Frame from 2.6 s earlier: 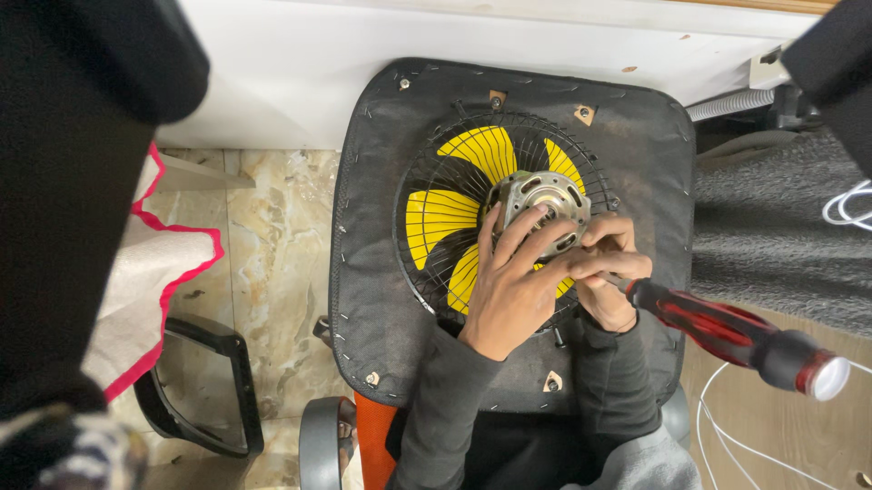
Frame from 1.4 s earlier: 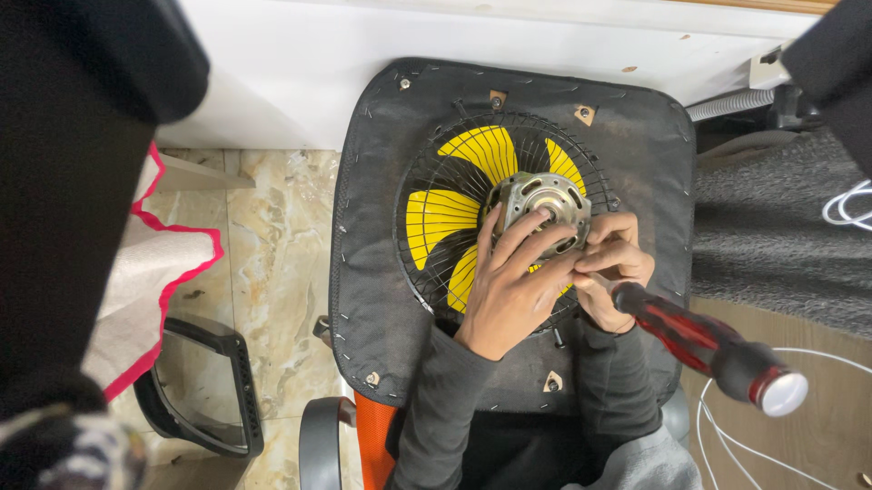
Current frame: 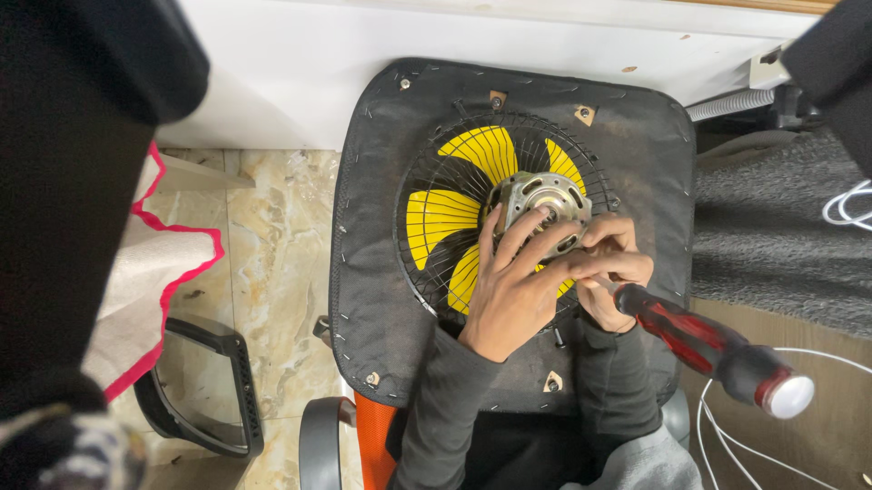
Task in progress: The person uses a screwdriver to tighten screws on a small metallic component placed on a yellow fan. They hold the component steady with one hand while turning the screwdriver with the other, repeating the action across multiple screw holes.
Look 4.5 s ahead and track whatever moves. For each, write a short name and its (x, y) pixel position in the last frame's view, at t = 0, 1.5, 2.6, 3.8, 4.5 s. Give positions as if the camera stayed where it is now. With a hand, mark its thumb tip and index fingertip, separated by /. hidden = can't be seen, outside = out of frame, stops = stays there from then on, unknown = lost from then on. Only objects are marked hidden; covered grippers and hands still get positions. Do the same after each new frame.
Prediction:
red and black screwdriver: (692, 342) (701, 345) (700, 366) (705, 342) (705, 351)

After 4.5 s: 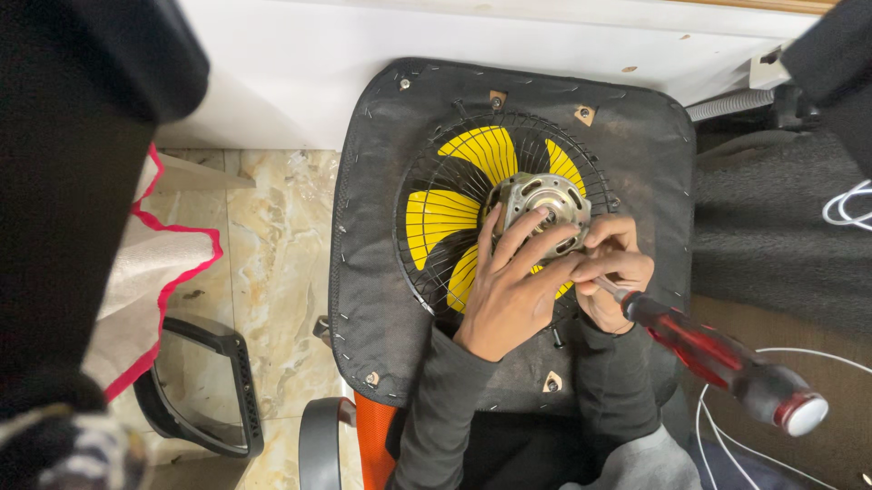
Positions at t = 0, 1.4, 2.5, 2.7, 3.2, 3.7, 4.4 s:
red and black screwdriver: (704, 351) (720, 347) (715, 345) (711, 350) (673, 346) (688, 366) (680, 360)

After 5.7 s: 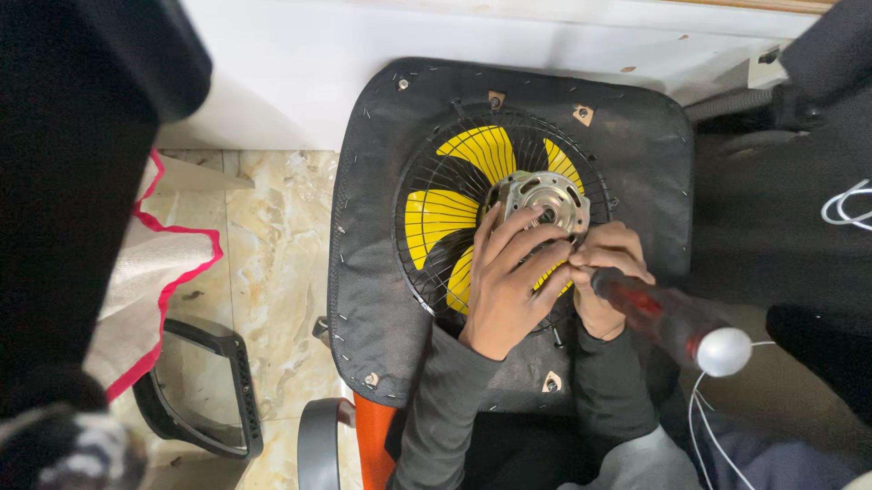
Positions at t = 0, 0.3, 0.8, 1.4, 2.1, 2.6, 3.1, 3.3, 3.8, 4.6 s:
red and black screwdriver: (655, 312) (702, 268) (664, 318) (466, 331) (436, 263) (442, 255) (442, 255) (440, 250) (435, 247) (444, 252)
left hand: (569, 270)/(567, 250) (569, 270)/(584, 254) (577, 270)/(565, 258) (554, 276)/(560, 270) (496, 252)/(513, 249) stops
right hand: (562, 269)/(575, 258) (593, 265)/(578, 253) (565, 271)/(572, 258) (592, 272)/(593, 248) (551, 262)/(565, 255) (554, 257)/(571, 253) (559, 264)/(559, 267) (561, 263)/(560, 260) (549, 260)/(559, 256) (567, 253)/(579, 248)

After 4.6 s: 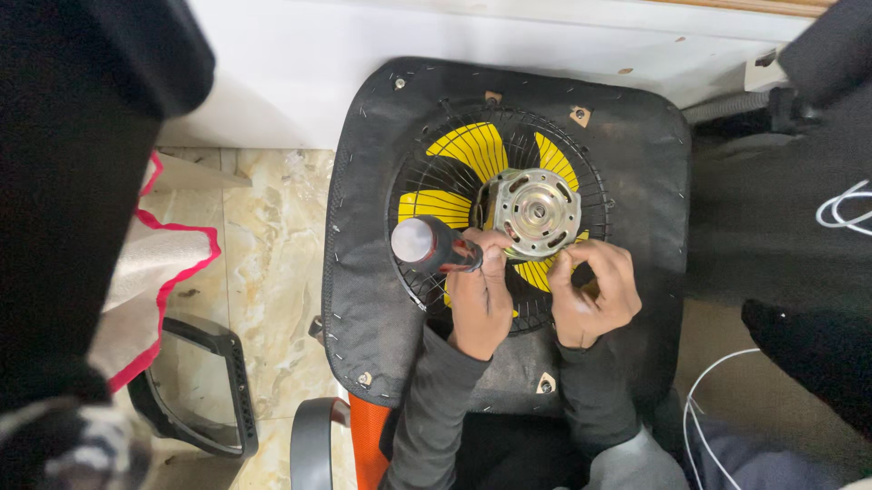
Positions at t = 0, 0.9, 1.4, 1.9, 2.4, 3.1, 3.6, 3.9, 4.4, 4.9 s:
red and black screwdriver: (443, 250) (447, 267) (440, 278) (453, 226) (495, 245) (511, 286) (520, 289) (514, 285) (524, 280) (520, 269)
yellow-bladed caged fan with metal motor: (499, 218) (499, 220) (493, 237) (495, 234) (506, 237) (494, 228) stops
left hand: (492, 248)/(507, 244) (485, 247)/(498, 241) (480, 248)/(496, 244) (482, 234)/(492, 227) (509, 257)/(510, 231) (534, 274)/(505, 258) (532, 271)/(507, 254) (528, 269)/(507, 253) (534, 267)/(515, 254) (510, 265)/(506, 242)
right hand: (565, 252)/(577, 248) (590, 203)/(594, 191) (576, 233)/(601, 258) (608, 190)/(599, 196) (630, 196)/(617, 233) (626, 242)/(642, 232) (573, 257)/(580, 257) (567, 259)/(583, 252) (571, 262)/(583, 261) (569, 265)/(581, 260)

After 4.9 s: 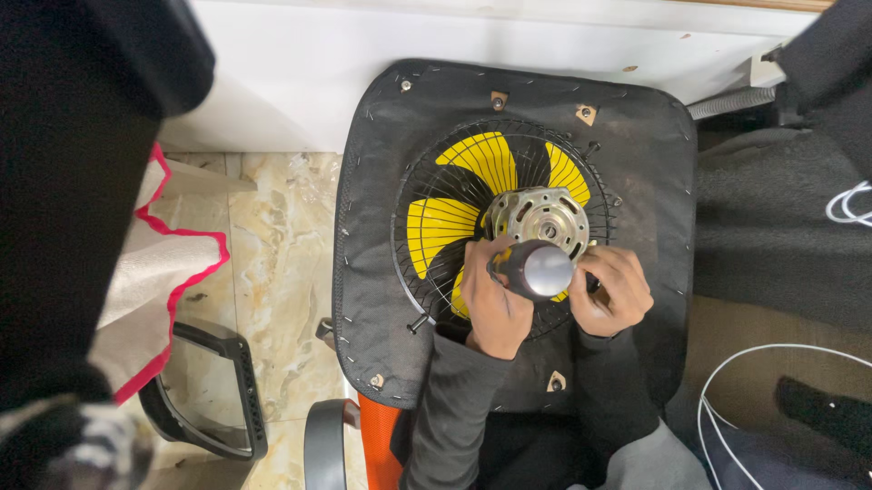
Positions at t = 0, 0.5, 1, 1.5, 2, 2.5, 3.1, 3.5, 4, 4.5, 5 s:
red and black screwdriver: (523, 267) (526, 259) (522, 257) (539, 259) (539, 226) (548, 198) (548, 196) (547, 190) (540, 171) (543, 176) (538, 162)
left hand: (514, 263)/(509, 240) (508, 262)/(508, 237) (512, 257)/(509, 237) (552, 266)/(514, 236) (533, 248)/(507, 208) (541, 233)/(503, 206) (578, 277)/(509, 190) (582, 271)/(512, 190) (585, 266)/(512, 185) (571, 266)/(511, 191) (567, 273)/(509, 184)

